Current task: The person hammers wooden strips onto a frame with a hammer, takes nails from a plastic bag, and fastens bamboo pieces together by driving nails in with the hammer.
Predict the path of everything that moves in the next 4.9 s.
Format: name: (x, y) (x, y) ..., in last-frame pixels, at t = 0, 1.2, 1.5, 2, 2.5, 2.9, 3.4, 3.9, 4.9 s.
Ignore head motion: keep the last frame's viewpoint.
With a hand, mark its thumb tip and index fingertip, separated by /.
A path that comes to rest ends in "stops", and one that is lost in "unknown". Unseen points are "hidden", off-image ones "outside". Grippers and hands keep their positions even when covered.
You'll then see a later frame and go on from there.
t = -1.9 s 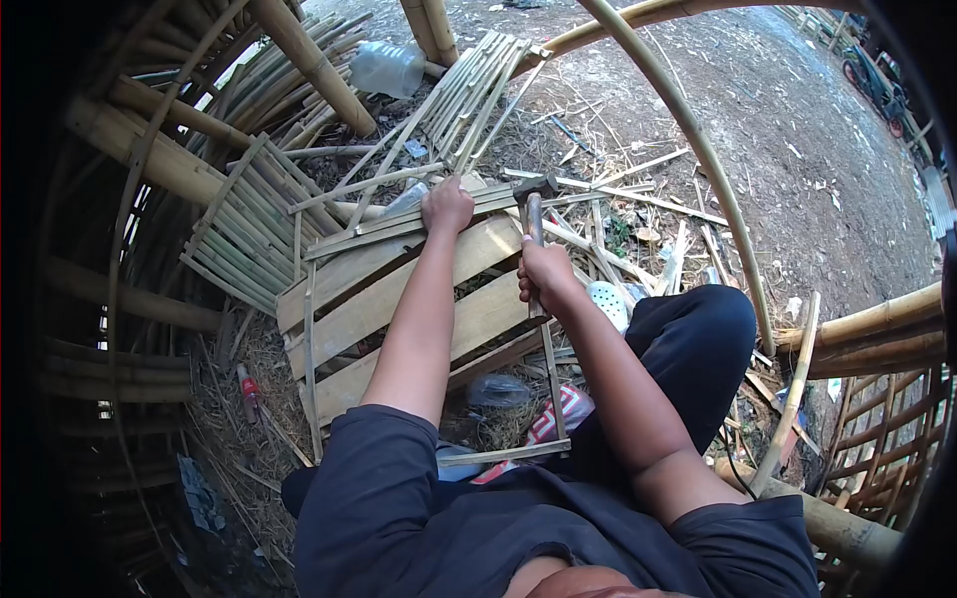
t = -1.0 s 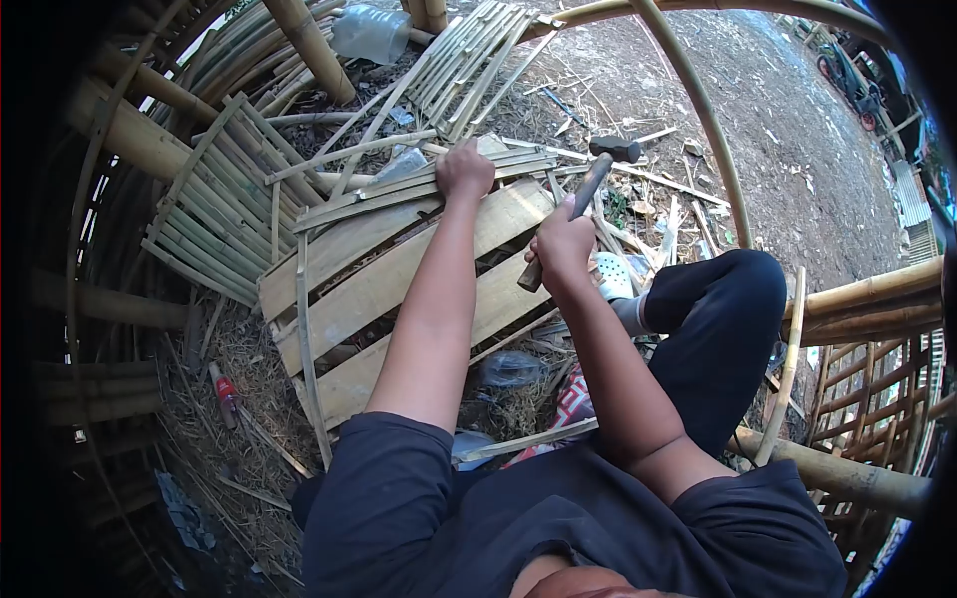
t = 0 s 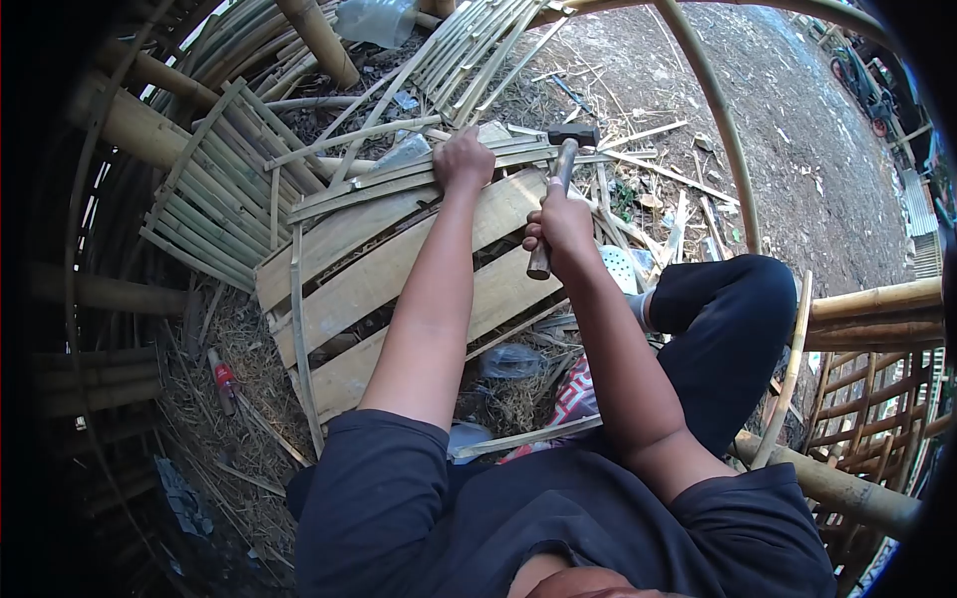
hammer with wooden handle: (558, 182) (576, 49) (596, 148) (609, 162) (613, 165) (626, 145) (621, 172) (618, 178) (575, 161)
rectangular bamboo strip frame: (434, 293) (439, 284) (443, 278) (454, 265) stops
right hand: (557, 178)/(540, 207) (618, 64)/(646, 67) (616, 153)/(639, 143) (622, 165)/(635, 158) (616, 168)/(626, 158) (614, 156)/(624, 155) (619, 171)/(619, 167) (611, 184)/(618, 179) (594, 172)/(615, 186)

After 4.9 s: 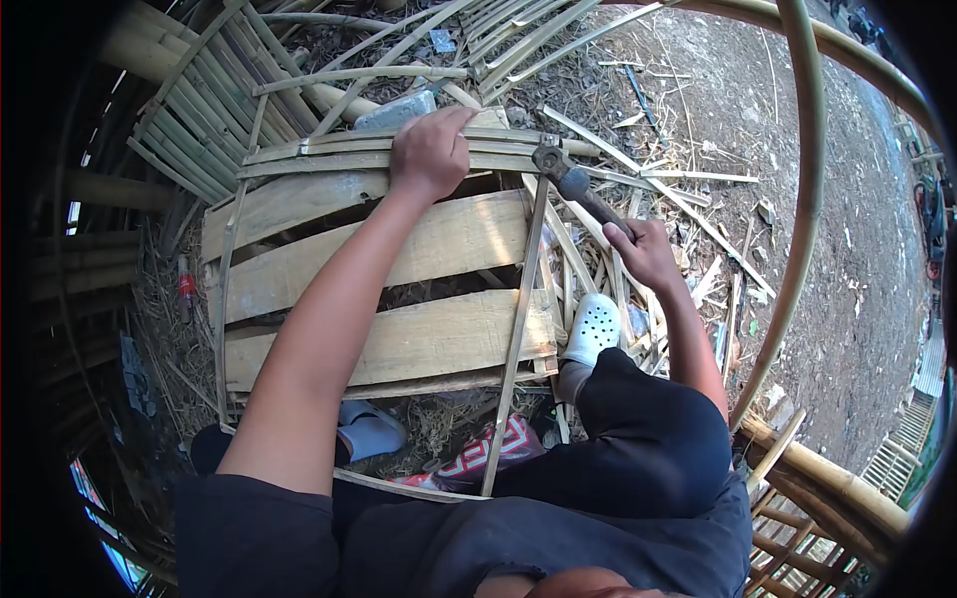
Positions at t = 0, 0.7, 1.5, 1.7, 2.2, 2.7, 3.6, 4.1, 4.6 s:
hammer with wooden handle: (589, 199) (646, 209) (600, 213) (587, 193) (613, 191) (634, 202) (428, 225) (402, 264) (393, 288)
left hand: (457, 132)/(471, 109) (458, 132)/(472, 112) (457, 131)/(471, 111) (458, 133)/(471, 112) (459, 129)/(471, 110) (459, 124)/(473, 108) (267, 408)/(270, 385) (339, 440)/(349, 430) (437, 432)/(433, 428)
right hand: (605, 227)/(629, 251) (644, 240)/(642, 266) (607, 237)/(624, 256) (612, 226)/(631, 252) (624, 224)/(633, 253) (652, 241)/(654, 275) (442, 356)/(502, 365) (425, 334)/(443, 321) (424, 366)/(454, 348)

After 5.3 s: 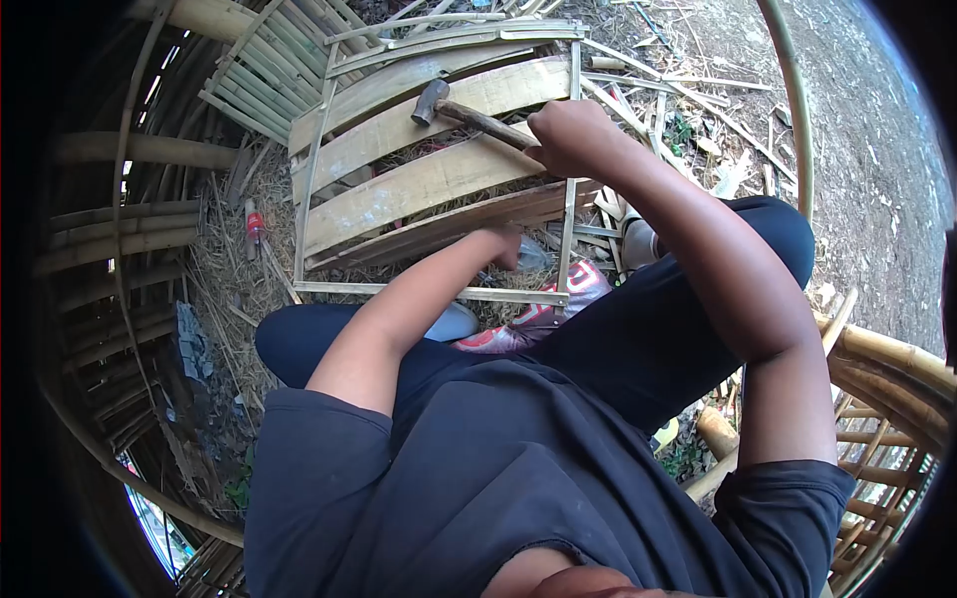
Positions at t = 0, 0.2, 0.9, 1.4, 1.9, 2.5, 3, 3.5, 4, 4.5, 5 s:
clear plastic bag of nails: (529, 256) (525, 254) (476, 228) (467, 245) (445, 226) (448, 214) stops
left hand: (509, 264)/(509, 258) (505, 261)/(504, 255) (454, 221)/(450, 196) (456, 255)/(431, 199) (427, 226)/(441, 208) (441, 226)/(442, 204) (437, 222)/(430, 206) (438, 225)/(430, 204) (434, 214)/(420, 205) (428, 213)/(420, 199) (419, 214)/(421, 194)
right hand: (539, 153)/(549, 143) (537, 161)/(549, 150) (478, 169)/(514, 134) (491, 212)/(489, 196) (481, 185)/(455, 195) (488, 199)/(457, 202) (465, 212)/(459, 206) (481, 203)/(456, 205) (467, 215)/(461, 212) (467, 210)/(460, 194) (465, 217)/(461, 202)

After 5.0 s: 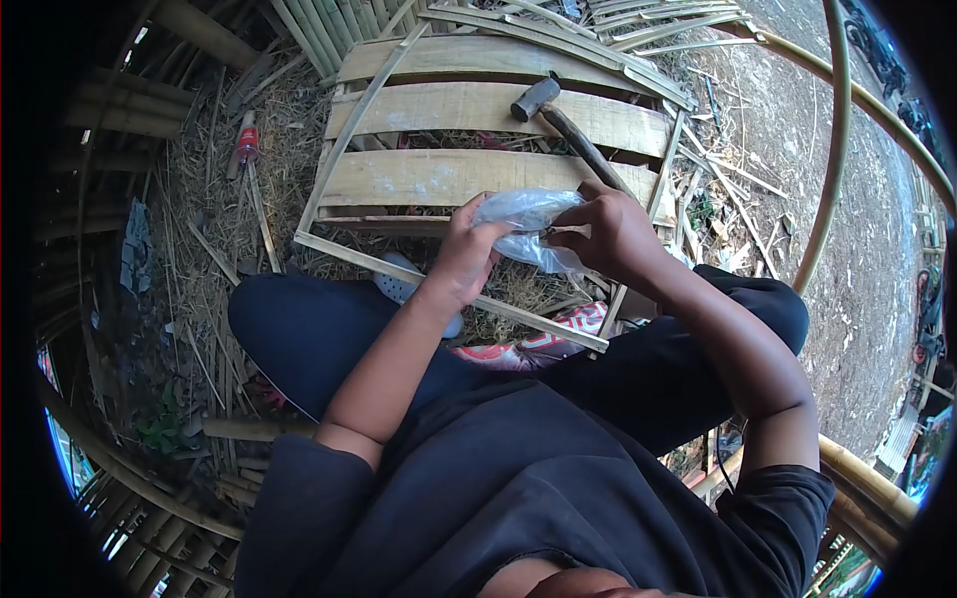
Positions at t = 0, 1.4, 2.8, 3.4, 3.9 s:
left hand: (513, 220)/(515, 198) (520, 213)/(521, 182) (504, 214)/(497, 182) (502, 218)/(490, 167) (499, 217)/(488, 163)
right hand: (561, 245)/(560, 226) (564, 234)/(561, 219) (561, 226)/(563, 224) (566, 216)/(567, 219) (566, 211)/(565, 214)

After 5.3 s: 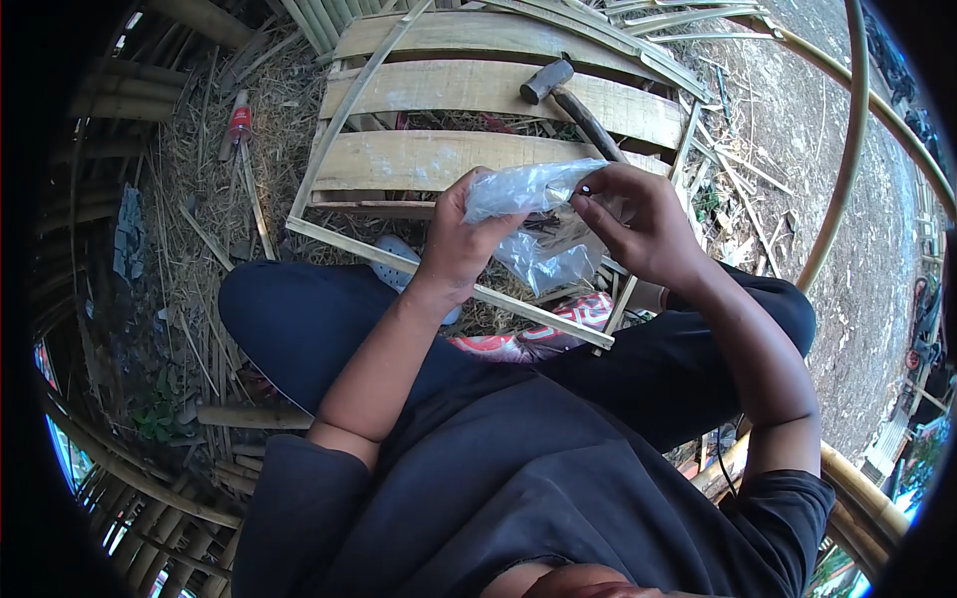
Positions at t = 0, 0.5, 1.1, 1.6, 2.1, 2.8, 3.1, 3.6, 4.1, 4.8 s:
left hand: (523, 212)/(518, 185) (524, 211)/(519, 192) (533, 224)/(530, 186) (534, 231)/(525, 182) (535, 234)/(524, 185) (540, 226)/(528, 187) (535, 235)/(526, 178) (527, 241)/(530, 173) (521, 243)/(532, 172) (516, 235)/(528, 172)
right hand: (577, 207)/(583, 199) (579, 195)/(576, 205) (583, 192)/(577, 206) (584, 193)/(584, 198) (583, 193)/(587, 199) (574, 219)/(576, 203) (572, 233)/(575, 202) (577, 224)/(580, 203) (572, 234)/(575, 207) (601, 179)/(607, 170)

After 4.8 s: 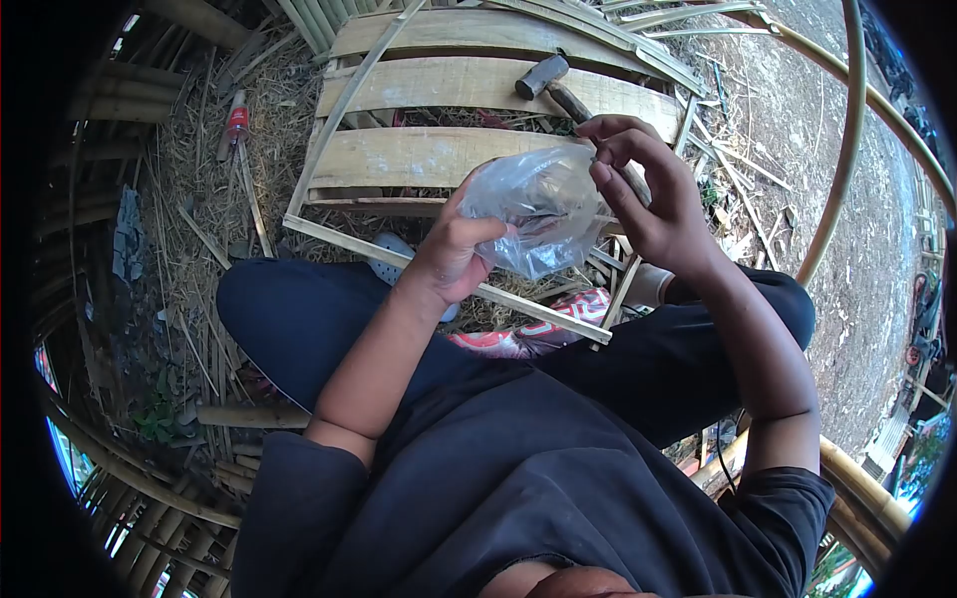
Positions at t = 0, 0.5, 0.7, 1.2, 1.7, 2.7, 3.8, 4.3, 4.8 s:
rectangular bamboo strip frame: (495, 139) (495, 139) (495, 139) (495, 139) (495, 139) (500, 139) (511, 144) (518, 140) (553, 102)
clear plastic bag of nails: (535, 209) (546, 259) (543, 271) (555, 273) (557, 260) stops
left hand: (511, 229)/(523, 166) (531, 258)/(545, 235) (536, 271)/(551, 256) (559, 278)/(564, 272) (574, 294)/(553, 289) (330, 165)/(313, 141) (337, 166)/(321, 167) (339, 162)/(326, 164) (350, 167)/(354, 180)
right hand: (595, 171)/(600, 162) (586, 237)/(583, 232) (605, 222)/(601, 218) (636, 231)/(637, 229) (675, 225)/(664, 216) (690, 188)/(678, 168) (657, 154)/(676, 168) (682, 192)/(689, 209) (757, 128)/(760, 157)

